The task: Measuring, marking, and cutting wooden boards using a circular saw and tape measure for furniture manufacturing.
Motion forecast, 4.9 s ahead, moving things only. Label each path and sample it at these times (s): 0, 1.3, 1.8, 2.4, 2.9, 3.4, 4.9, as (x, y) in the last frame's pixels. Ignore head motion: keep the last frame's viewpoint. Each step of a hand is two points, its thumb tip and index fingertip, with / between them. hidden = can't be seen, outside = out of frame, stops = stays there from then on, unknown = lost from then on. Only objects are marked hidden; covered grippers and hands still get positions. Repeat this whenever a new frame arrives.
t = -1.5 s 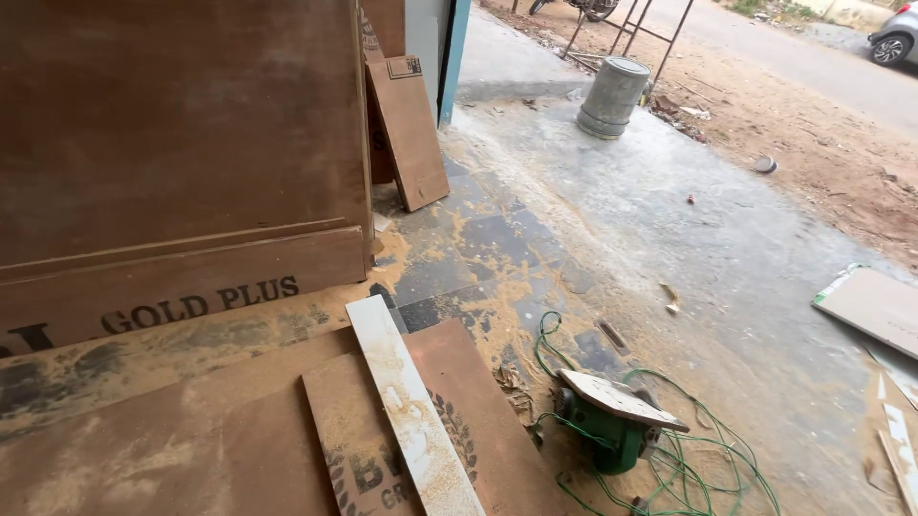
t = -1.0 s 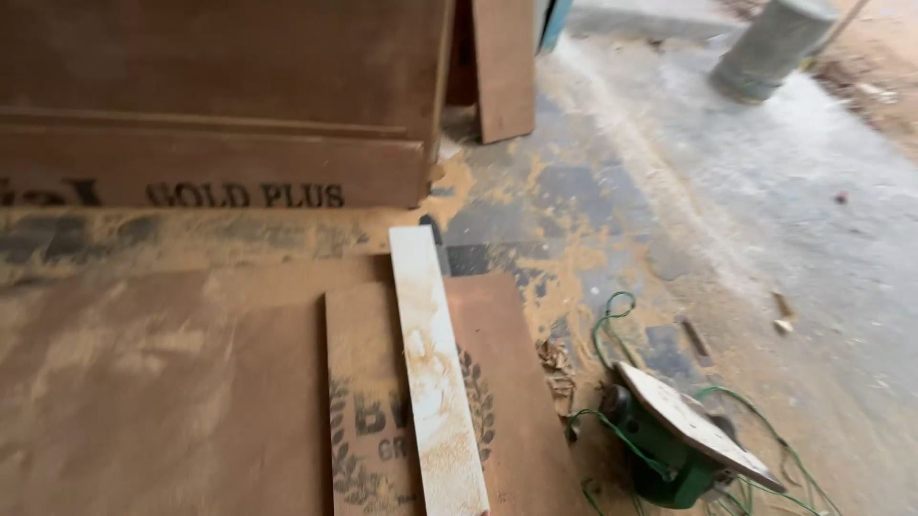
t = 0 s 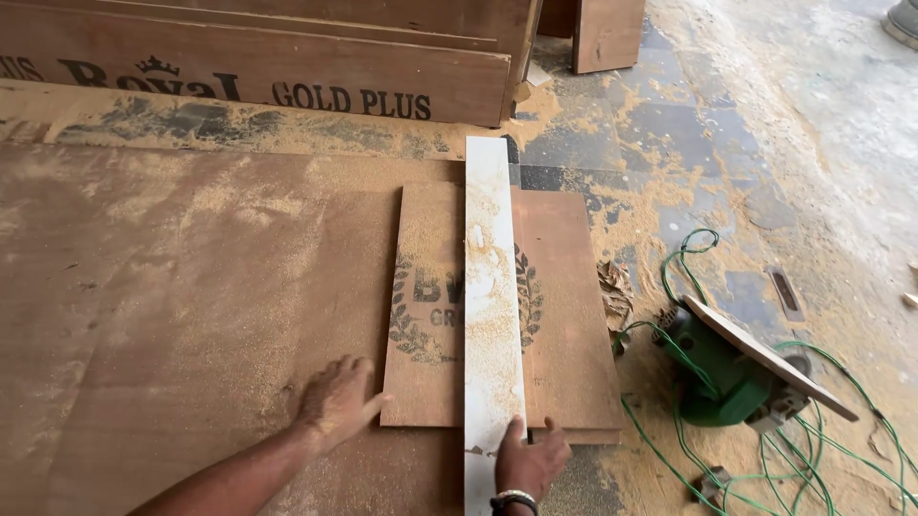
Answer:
long white laminated strip: (493, 322) (335, 283) (235, 339) (222, 339) stops
plywood board with BWP logo: (448, 298) (448, 298) (448, 298) (446, 313) (453, 315) (452, 314) (499, 304)
left hand: (388, 404)/(361, 371) (225, 329)/(218, 347) (152, 419)/(108, 419) (413, 440)/(371, 405) (407, 432)/(365, 413) (418, 419)/(401, 411) (498, 439)/(490, 419)
right hand: (516, 417)/(552, 419) (642, 502)/(649, 481) (548, 478)/(554, 452) (508, 465)/(533, 435) (505, 430)/(544, 427) (444, 435)/(466, 407) (525, 396)/(516, 419)

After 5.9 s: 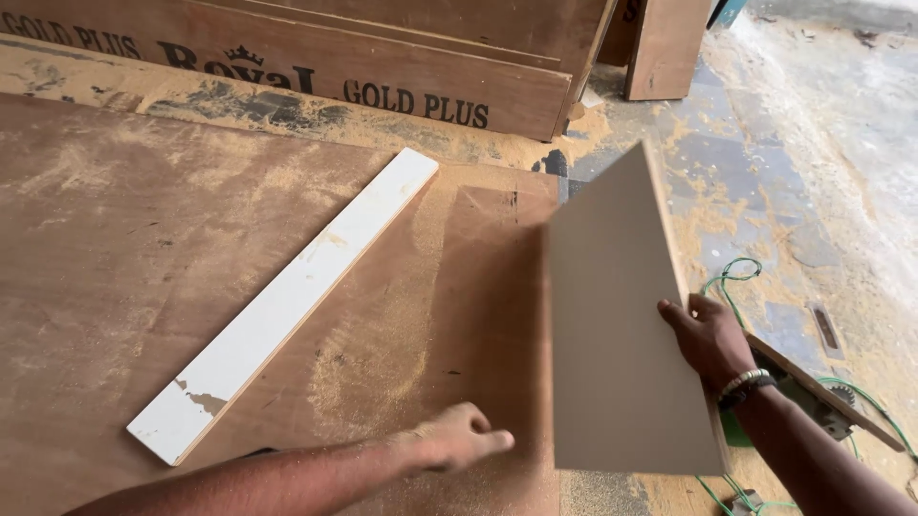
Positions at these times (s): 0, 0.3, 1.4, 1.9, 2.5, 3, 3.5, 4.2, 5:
plywood board with BWP logo: (624, 330) (560, 342) (576, 261) (508, 422) (475, 382) (479, 330) (479, 340) (467, 342) (467, 342)
narrow white-faced plywood offcut: (597, 309) (597, 309) (597, 309) (597, 309) (597, 309) (597, 309) (597, 309) (604, 311) (593, 290)
narrow white-faced plywood offcut: hidden hidden (603, 440) (603, 440) (603, 440) (603, 440) (603, 440) (593, 447) (607, 294)
left hand: (509, 440)/(482, 433) (450, 358)/(436, 367) (388, 242)/(413, 275) (428, 367)/(444, 390) (420, 371)/(418, 380) (422, 383)/(388, 348) (409, 426)/(375, 388) (413, 423)/(376, 383) (418, 413)/(380, 379)
right hand: (663, 305)/(668, 326) (626, 322)/(616, 332) (590, 336)/(590, 326) (617, 387)/(601, 408) (540, 379)/(546, 392) (642, 407)/(655, 431) (640, 420)/(660, 447) (614, 420)/(624, 444) (570, 421)/(595, 414)

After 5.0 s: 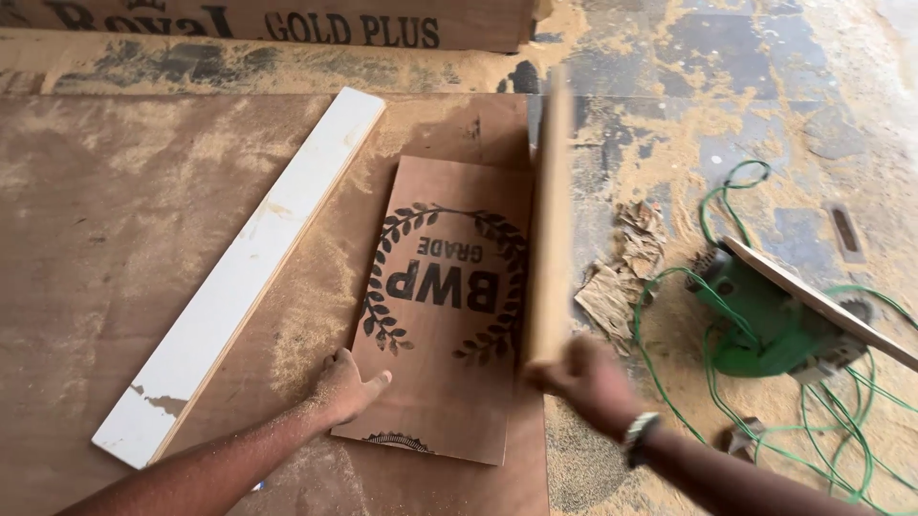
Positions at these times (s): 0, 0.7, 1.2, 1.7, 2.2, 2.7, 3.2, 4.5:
narrow white-faced plywood offcut: (545, 229) (481, 234) (481, 234) (481, 234) (501, 228) (478, 226) (471, 223) (434, 248)
narrow white-faced plywood offcut: (559, 232) (539, 260) (541, 266) (547, 266) (560, 274) (538, 269) (535, 260) (450, 226)
left hand: (385, 383)/(342, 353) (389, 383)/(354, 348) (409, 406)/(385, 366) (491, 375)/(462, 320) (482, 386)/(469, 348) (487, 360)/(462, 324) (463, 359)/(425, 307) (410, 265)/(387, 275)
right hand: (535, 374)/(565, 361) (501, 434)/(504, 395) (513, 397)/(518, 372) (552, 369)/(564, 374) (557, 319)/(574, 318) (567, 349)/(577, 345) (529, 329)/(555, 331) (488, 341)/(499, 339)

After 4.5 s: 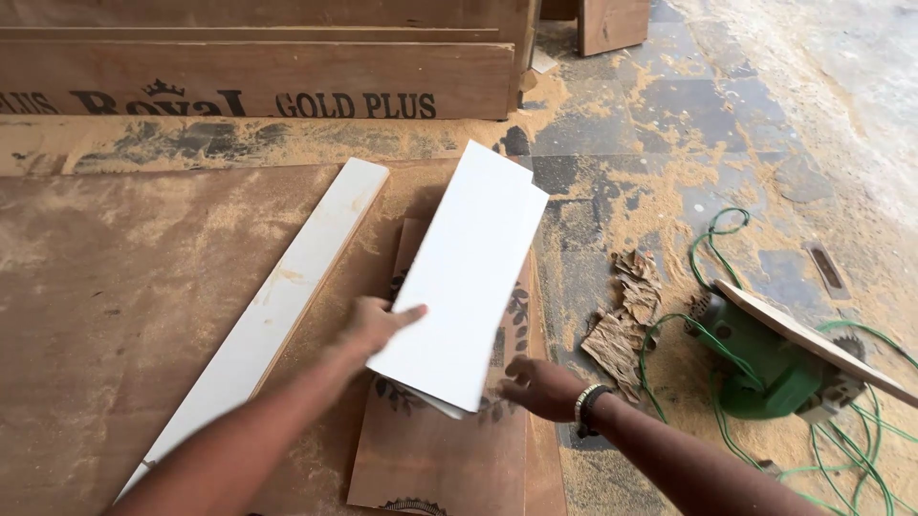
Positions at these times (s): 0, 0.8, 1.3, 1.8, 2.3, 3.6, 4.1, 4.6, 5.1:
plywood board with BWP logo: (445, 401) (445, 401) (445, 401) (422, 358) (481, 349) (572, 218) (580, 216) (509, 437) (502, 326)
narrow white-faced plywood offcut: (448, 298) (191, 347) (182, 311) stops
narrow white-faced plywood offcut: (462, 275) (213, 367) (201, 352) stops
left hand: (423, 315)/(399, 325) (98, 415)/(69, 384) (290, 342)/(256, 318) (420, 407)/(361, 380) (465, 357)/(447, 353) (398, 158)/(444, 179) (396, 184)/(437, 204) (468, 469)/(465, 484) (478, 384)/(471, 385)
right hand: (503, 388)/(513, 385) (570, 438)/(572, 416) (581, 457)/(587, 444) (493, 435)/(506, 446) (517, 441)/(523, 452) (733, 162)/(640, 198) (764, 177)/(655, 213) (582, 431)/(594, 448) (565, 349)/(580, 353)

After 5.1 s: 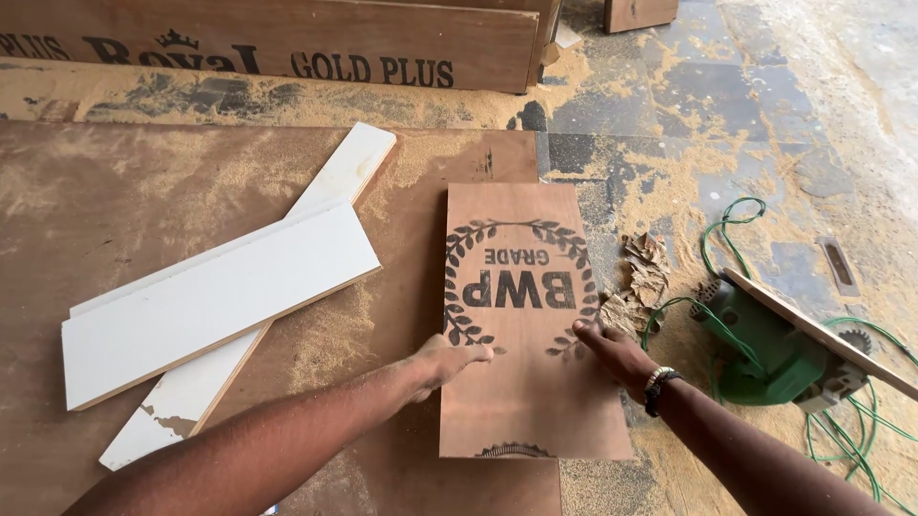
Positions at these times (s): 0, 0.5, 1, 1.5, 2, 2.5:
plywood board with BWP logo: (521, 301) (516, 316) (520, 290) (529, 283) (516, 283) (516, 283)
white and blue tape measure: hidden hidden hidden hidden outside (487, 448)
left hand: (489, 358)/(480, 358) (456, 432)/(430, 421) (439, 401)/(434, 405) (436, 391)/(425, 387) outside/(231, 504) (491, 456)/(467, 467)
right hand: (578, 329)/(591, 335) (586, 410)/(590, 423) (596, 383)/(594, 390) (586, 380)/(594, 384) (595, 391)/(603, 380) (514, 418)/(501, 419)

